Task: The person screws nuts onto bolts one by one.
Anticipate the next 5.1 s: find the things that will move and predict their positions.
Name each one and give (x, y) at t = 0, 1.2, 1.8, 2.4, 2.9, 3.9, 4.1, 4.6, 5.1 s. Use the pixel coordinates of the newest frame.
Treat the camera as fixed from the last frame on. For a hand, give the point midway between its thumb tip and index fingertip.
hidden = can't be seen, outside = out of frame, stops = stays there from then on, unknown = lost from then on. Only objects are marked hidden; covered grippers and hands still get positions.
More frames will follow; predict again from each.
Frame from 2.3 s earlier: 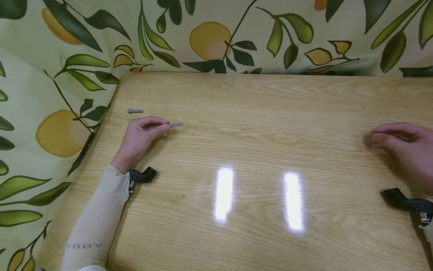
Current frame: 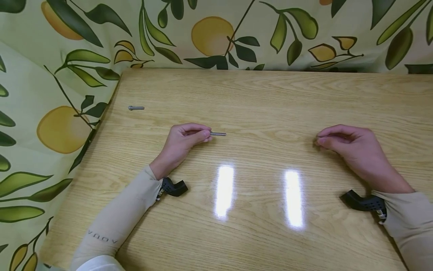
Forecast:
silver metal bolt: (216, 134) (240, 143) (248, 145) (255, 145) (260, 147) (264, 147) stops
small silver hex nut: (317, 138) (293, 141) (285, 143) (278, 144) (274, 145) stops
left hand: (211, 132) (233, 141) (242, 144) (249, 144) (253, 146) (257, 146) stops
right hand: (323, 139) (300, 142) (291, 144) (284, 145) (280, 146) stops

